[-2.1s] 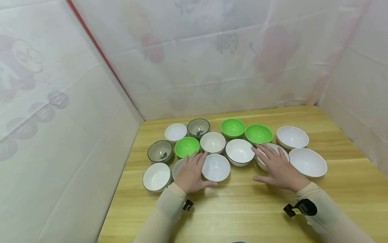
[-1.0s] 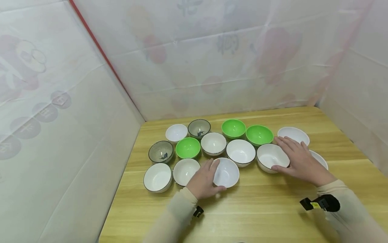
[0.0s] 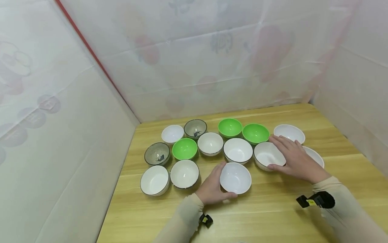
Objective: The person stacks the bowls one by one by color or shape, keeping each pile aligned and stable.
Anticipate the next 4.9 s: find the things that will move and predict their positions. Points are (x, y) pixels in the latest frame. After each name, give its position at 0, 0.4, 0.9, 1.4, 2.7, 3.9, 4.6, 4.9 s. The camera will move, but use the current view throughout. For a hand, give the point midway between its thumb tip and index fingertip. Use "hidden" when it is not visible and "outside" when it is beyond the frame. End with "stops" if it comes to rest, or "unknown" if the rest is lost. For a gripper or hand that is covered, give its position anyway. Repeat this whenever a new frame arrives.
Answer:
white plastic bowl: (236, 178) (234, 178) (234, 178) (234, 178) (234, 178) (234, 185) (234, 191) (235, 191)
white plastic bowl: (313, 158) (313, 158) (313, 158) (306, 160) (306, 147) (240, 169) (237, 175) (237, 177)
right hand: (274, 154) (279, 148) (318, 140) (316, 151) (316, 138) (250, 158) (247, 165) (247, 167)

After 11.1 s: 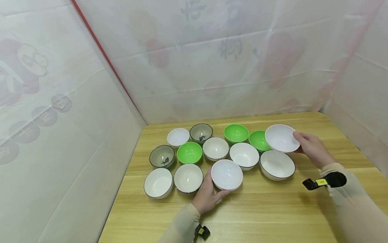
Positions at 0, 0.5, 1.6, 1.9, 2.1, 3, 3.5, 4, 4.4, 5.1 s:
white plastic bowl: (227, 175) (227, 175) (227, 176) (230, 185) stops
white plastic bowl: (283, 138) (268, 143) (241, 157) (238, 160) (237, 162) (228, 170) stops
left hand: (224, 179) (225, 179) (225, 178) (225, 179) (226, 177) (225, 173) (226, 174) (226, 175) (222, 173) (176, 140)
right hand: (299, 135) (282, 138) (253, 151) (249, 153) (246, 154) (237, 160) (238, 160) (238, 160) (240, 159) (238, 174)

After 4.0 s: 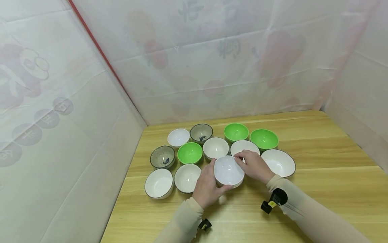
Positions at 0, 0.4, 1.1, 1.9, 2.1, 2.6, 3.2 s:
left hand: (226, 174) (222, 173) (176, 140) (169, 138) (169, 141) (169, 143) unknown
right hand: (238, 160) (239, 159) (238, 173) (237, 172) unknown

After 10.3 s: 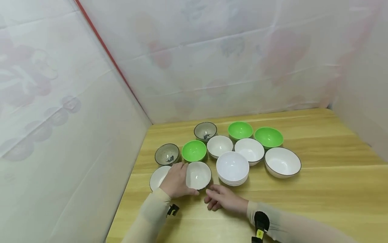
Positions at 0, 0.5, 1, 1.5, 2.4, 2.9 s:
cream bowl with dark rim: (198, 175) (202, 175) (203, 174) (203, 173) (205, 169) hidden
left hand: (195, 180) (200, 179) (202, 178) (202, 179) (203, 176) unknown

